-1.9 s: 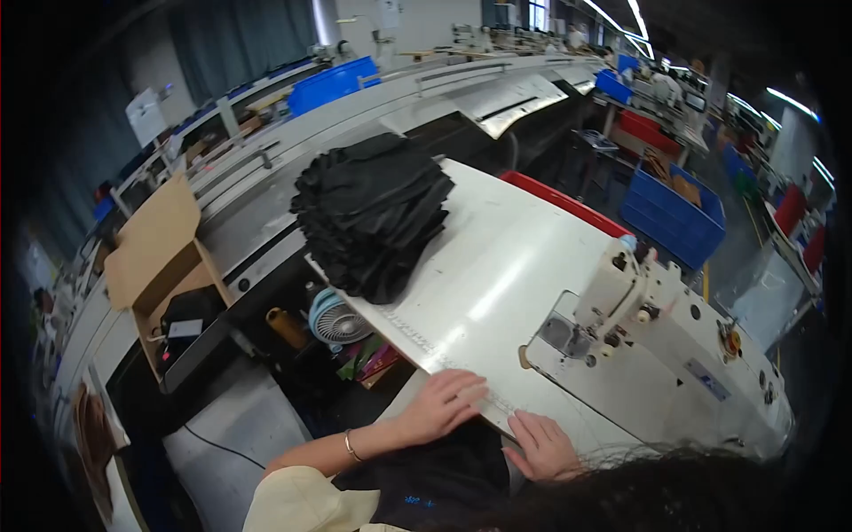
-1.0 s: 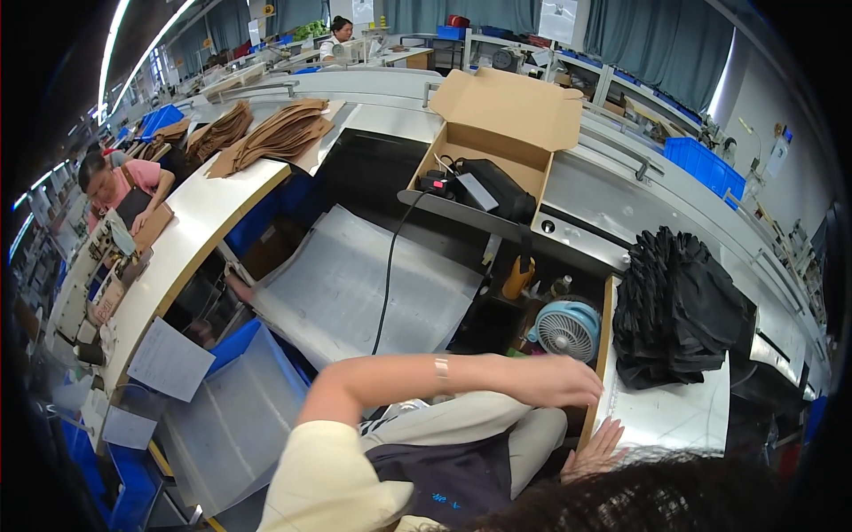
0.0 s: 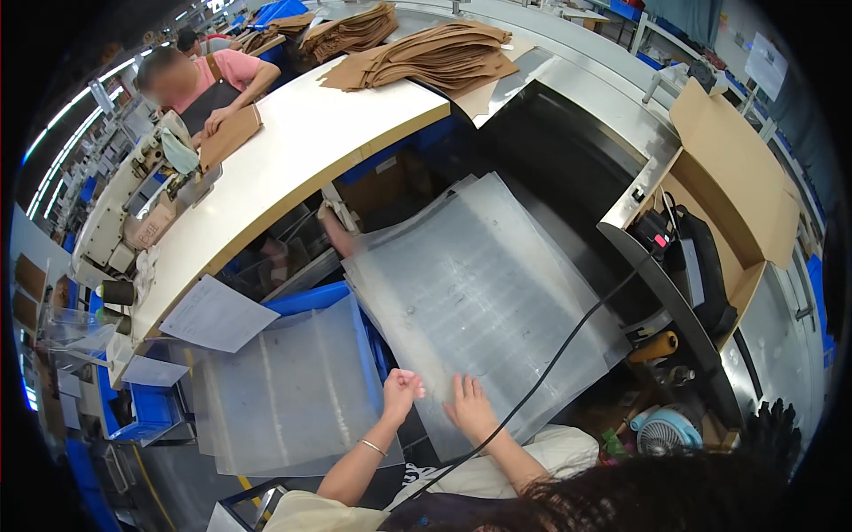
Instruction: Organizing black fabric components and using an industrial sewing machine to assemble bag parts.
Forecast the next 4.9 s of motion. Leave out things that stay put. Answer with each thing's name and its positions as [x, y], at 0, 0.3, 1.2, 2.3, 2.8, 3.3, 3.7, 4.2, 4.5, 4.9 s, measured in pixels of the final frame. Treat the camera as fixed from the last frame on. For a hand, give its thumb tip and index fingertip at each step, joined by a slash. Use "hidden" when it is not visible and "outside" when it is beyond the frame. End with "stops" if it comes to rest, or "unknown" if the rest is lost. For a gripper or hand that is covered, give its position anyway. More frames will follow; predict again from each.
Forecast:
translucent plastic sheet: [482, 303] [485, 303] [511, 305] [401, 375] [286, 399] [289, 382] stops
translucent plastic sheet: hidden hidden [490, 308] [490, 308] [490, 308] [490, 308] [490, 308] [506, 287] [506, 294] [506, 284]
left hand: [415, 376]/[412, 376] [440, 366]/[435, 364] [429, 307]/[427, 298] [357, 448]/[337, 419] [262, 460]/[249, 448] [320, 419]/[316, 428] [428, 359]/[404, 342] [421, 304]/[404, 288] [415, 252]/[395, 233] [408, 249]/[408, 251]
right hand: [441, 409]/[461, 374] [443, 398]/[462, 367] [456, 403]/[455, 370] [533, 395]/[539, 368] [456, 429]/[460, 408] [458, 419]/[484, 385] [452, 422]/[477, 387] [504, 366]/[503, 361] [510, 372]/[506, 369] [500, 358]/[503, 356]

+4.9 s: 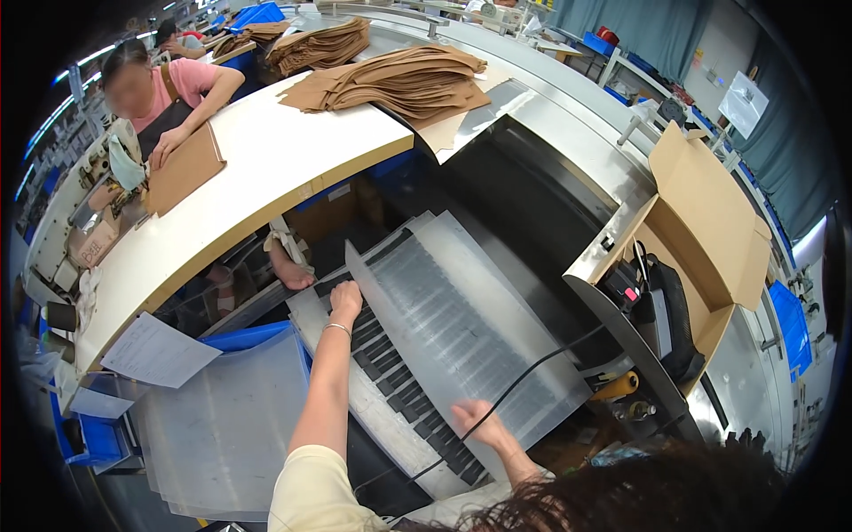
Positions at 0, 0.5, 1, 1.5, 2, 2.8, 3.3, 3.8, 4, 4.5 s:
translucent plastic sheet: [459, 332] [477, 314] [477, 314] [485, 305] [536, 314] [552, 324] [534, 327] [494, 345] [474, 339] [479, 361]
left hand: [355, 288]/[355, 290] [379, 276]/[366, 261] [380, 242]/[378, 239] [393, 294]/[382, 274] [399, 315]/[388, 307] [427, 351]/[435, 339] [461, 371]/[459, 356] [415, 389]/[412, 363] [404, 356]/[405, 332] [387, 388]/[388, 359]
right hand: [454, 409]/[457, 406] [524, 394]/[516, 396] [515, 405]/[508, 405] [525, 400]/[516, 401] [562, 404]/[553, 404] [564, 400]/[556, 400] [540, 394]/[531, 392] [476, 457]/[477, 460] [503, 474]/[499, 479] [546, 419]/[532, 397]

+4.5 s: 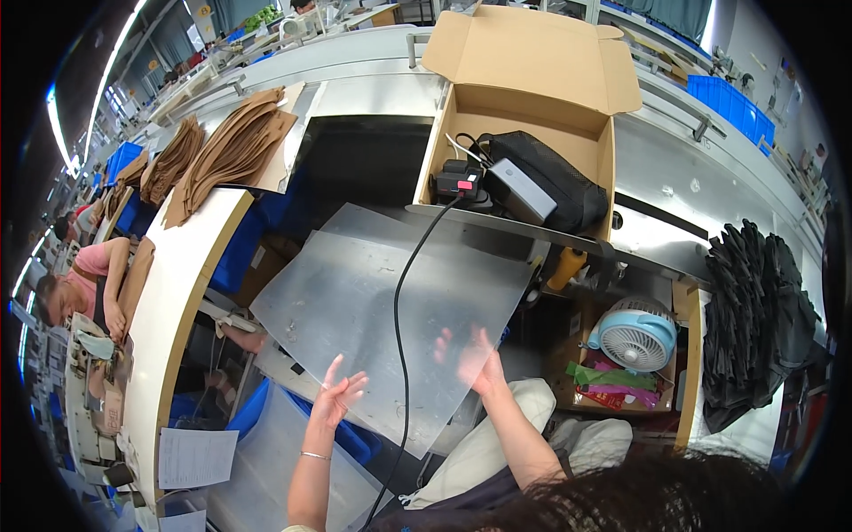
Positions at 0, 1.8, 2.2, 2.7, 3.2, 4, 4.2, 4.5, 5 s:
translucent plastic sheet: [393, 319] [294, 474] [291, 493] [294, 459] stops
bunch of black zippers: [409, 383] [409, 383] [409, 383] [409, 383] [454, 334] [551, 332] [499, 340] [533, 341] [526, 303]
left hand: [344, 380]/[339, 358] outside/[327, 522] outside [421, 398]/[422, 384] [468, 390]/[471, 380] [478, 368]/[487, 361] [492, 382]/[501, 387] [476, 381]/[485, 373] [431, 321]/[433, 320]
right hand: [488, 335]/[465, 322] [374, 440]/[364, 421] [441, 425]/[436, 424] [483, 390]/[476, 389] [482, 351]/[466, 352] [536, 355]/[520, 361] [494, 373]/[477, 369] [541, 362]/[517, 379] [518, 334]/[498, 347]

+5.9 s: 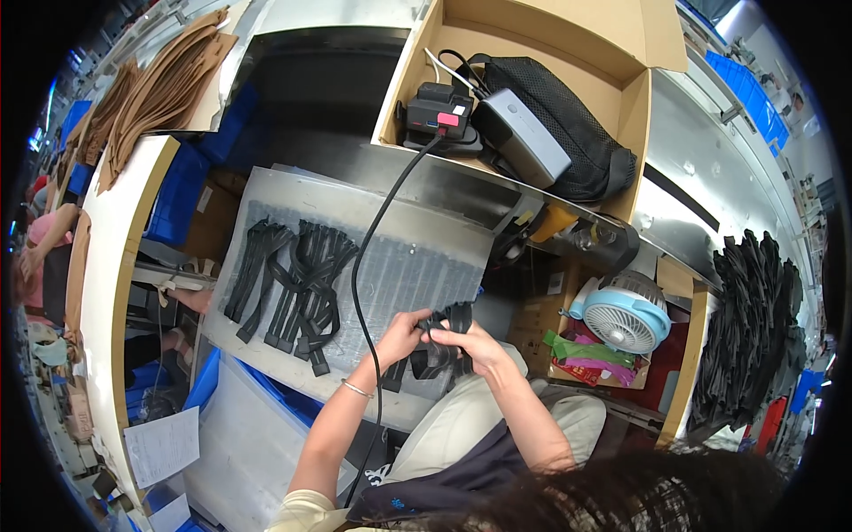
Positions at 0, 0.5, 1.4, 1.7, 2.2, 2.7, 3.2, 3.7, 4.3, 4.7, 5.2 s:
bunch of black zippers: [449, 332] [527, 336] [509, 332] [517, 337] [493, 337] [524, 352] [445, 325] [494, 332] [436, 328] [443, 324] [446, 328]
left hand: [424, 326]/[432, 307] [429, 341]/[441, 333] [406, 344]/[415, 345] [451, 382]/[452, 375] [463, 365]/[482, 364] [342, 285]/[335, 281] [392, 323]/[405, 317] [366, 331]/[371, 327] [377, 330]/[383, 320] [408, 343]/[419, 342] [406, 350]/[425, 340]
right hand: [438, 337]/[435, 336] [527, 321]/[505, 325] [492, 338]/[492, 328] [522, 323]/[492, 323] [505, 348]/[453, 334] [523, 350]/[488, 379] [437, 303]/[409, 322] [468, 320]/[444, 333] [407, 310]/[393, 319] [405, 328]/[402, 321] [451, 305]/[401, 307]

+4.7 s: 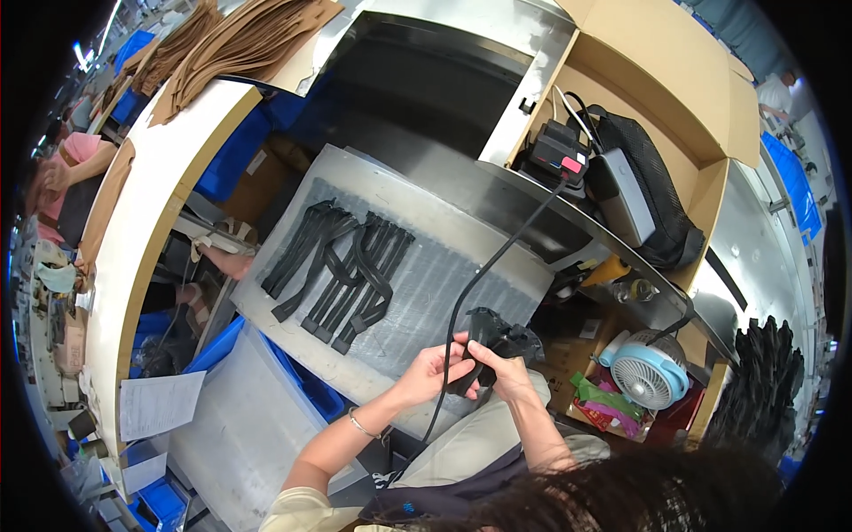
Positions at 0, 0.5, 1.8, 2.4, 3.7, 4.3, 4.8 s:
bunch of black zippers: [490, 346] [495, 349] [463, 359] [500, 365] [503, 381] [558, 363] [550, 349]
left hand: [469, 361]/[477, 361] [469, 368]/[486, 360] [452, 368]/[449, 362] [468, 360]/[477, 356] [506, 384]/[510, 370] [481, 354]/[485, 351] [506, 353]/[504, 349]
right hand: [471, 346]/[464, 337] [523, 334]/[466, 323] [447, 342]/[439, 353] [500, 361]/[475, 368] [504, 348]/[494, 345] [552, 348]/[535, 342] [543, 332]/[523, 323]

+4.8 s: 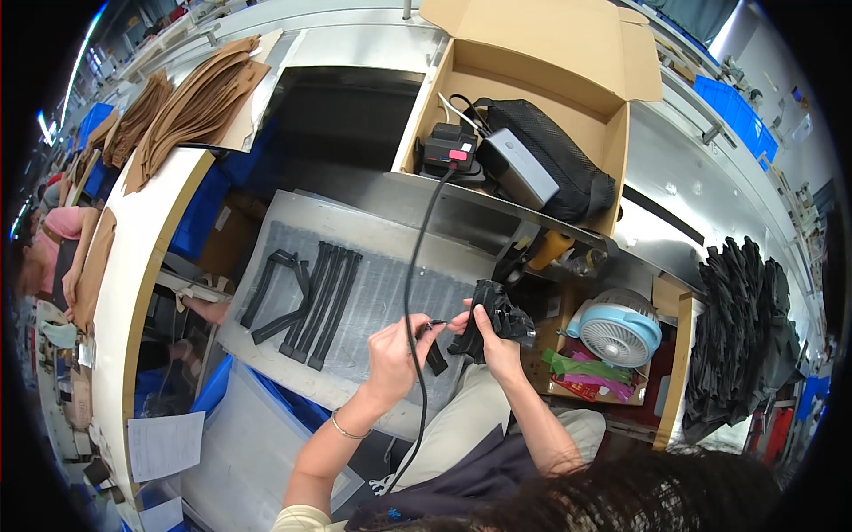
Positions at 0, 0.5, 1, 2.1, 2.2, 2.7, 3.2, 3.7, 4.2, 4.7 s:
bunch of black zippers: [490, 323] [467, 327] [449, 345] [419, 351] [423, 350] [472, 349] [490, 332] [472, 331] [478, 319] [453, 327]
left hand: [439, 330]/[434, 326] [447, 310]/[448, 294] [317, 288]/[308, 282] [388, 370]/[394, 370] [384, 359]/[383, 348] [411, 333]/[418, 334] [420, 343]/[430, 321] [456, 353]/[423, 306] [348, 281]/[340, 283] [384, 309]/[383, 309]
right hand: [476, 308]/[461, 306] [453, 322]/[445, 317] [444, 340]/[432, 346] [406, 347]/[403, 347] [414, 348]/[411, 346] [461, 363]/[457, 360] [476, 327]/[471, 322] [463, 331]/[446, 336] [475, 305]/[466, 306] [444, 314]/[439, 311]

